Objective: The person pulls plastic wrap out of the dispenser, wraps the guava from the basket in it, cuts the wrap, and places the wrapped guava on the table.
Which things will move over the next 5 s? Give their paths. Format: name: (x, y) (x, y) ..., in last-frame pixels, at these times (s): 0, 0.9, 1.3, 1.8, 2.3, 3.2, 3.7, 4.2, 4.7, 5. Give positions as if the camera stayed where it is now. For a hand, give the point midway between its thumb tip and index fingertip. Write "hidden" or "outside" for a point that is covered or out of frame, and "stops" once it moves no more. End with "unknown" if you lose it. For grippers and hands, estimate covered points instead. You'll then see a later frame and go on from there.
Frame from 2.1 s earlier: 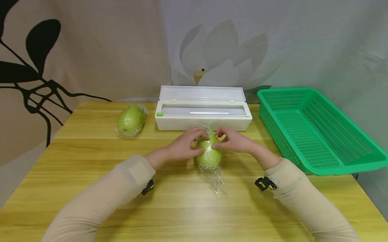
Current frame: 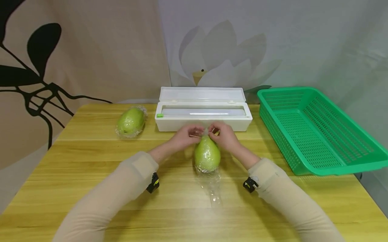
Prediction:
left hand: (200, 135) (203, 141) (201, 140) (202, 174) (203, 177) (202, 174) (202, 172) (202, 166) (204, 165) (205, 165)
right hand: (205, 133) (207, 143) (207, 143) (210, 144) (212, 144) (210, 180) (211, 173) (214, 164) (213, 161) (211, 154)

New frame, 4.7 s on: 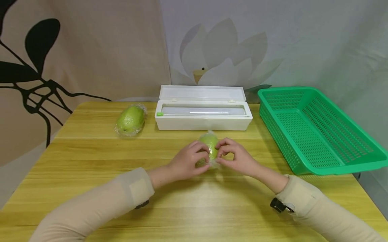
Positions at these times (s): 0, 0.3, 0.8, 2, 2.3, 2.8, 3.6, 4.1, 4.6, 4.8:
left hand: (204, 164) (206, 164) (202, 148) (202, 145) (203, 145) (194, 141) (199, 145) (202, 145) (199, 147) (198, 146)
right hand: (213, 160) (211, 153) (209, 148) (211, 145) (212, 145) (214, 146) (222, 147) (215, 144) (217, 147) (218, 149)

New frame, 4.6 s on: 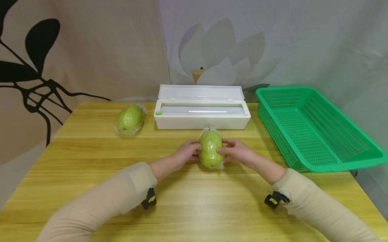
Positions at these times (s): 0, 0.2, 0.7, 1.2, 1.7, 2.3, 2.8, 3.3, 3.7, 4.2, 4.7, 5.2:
green guava in plastic wrap: (211, 149) (210, 149) (211, 149) (206, 142) (198, 126) (171, 111) (143, 103) (112, 108) (97, 119) (94, 134) (99, 141) (96, 141)
left hand: (198, 146) (197, 144) (198, 146) (193, 138) (184, 122) (159, 109) (130, 101) (97, 107) (82, 118) (81, 132) (87, 139) (83, 120)
right hand: (215, 145) (216, 148) (215, 148) (211, 142) (203, 126) (177, 111) (151, 104) (120, 110) (108, 121) (104, 136) (107, 144) (130, 134)

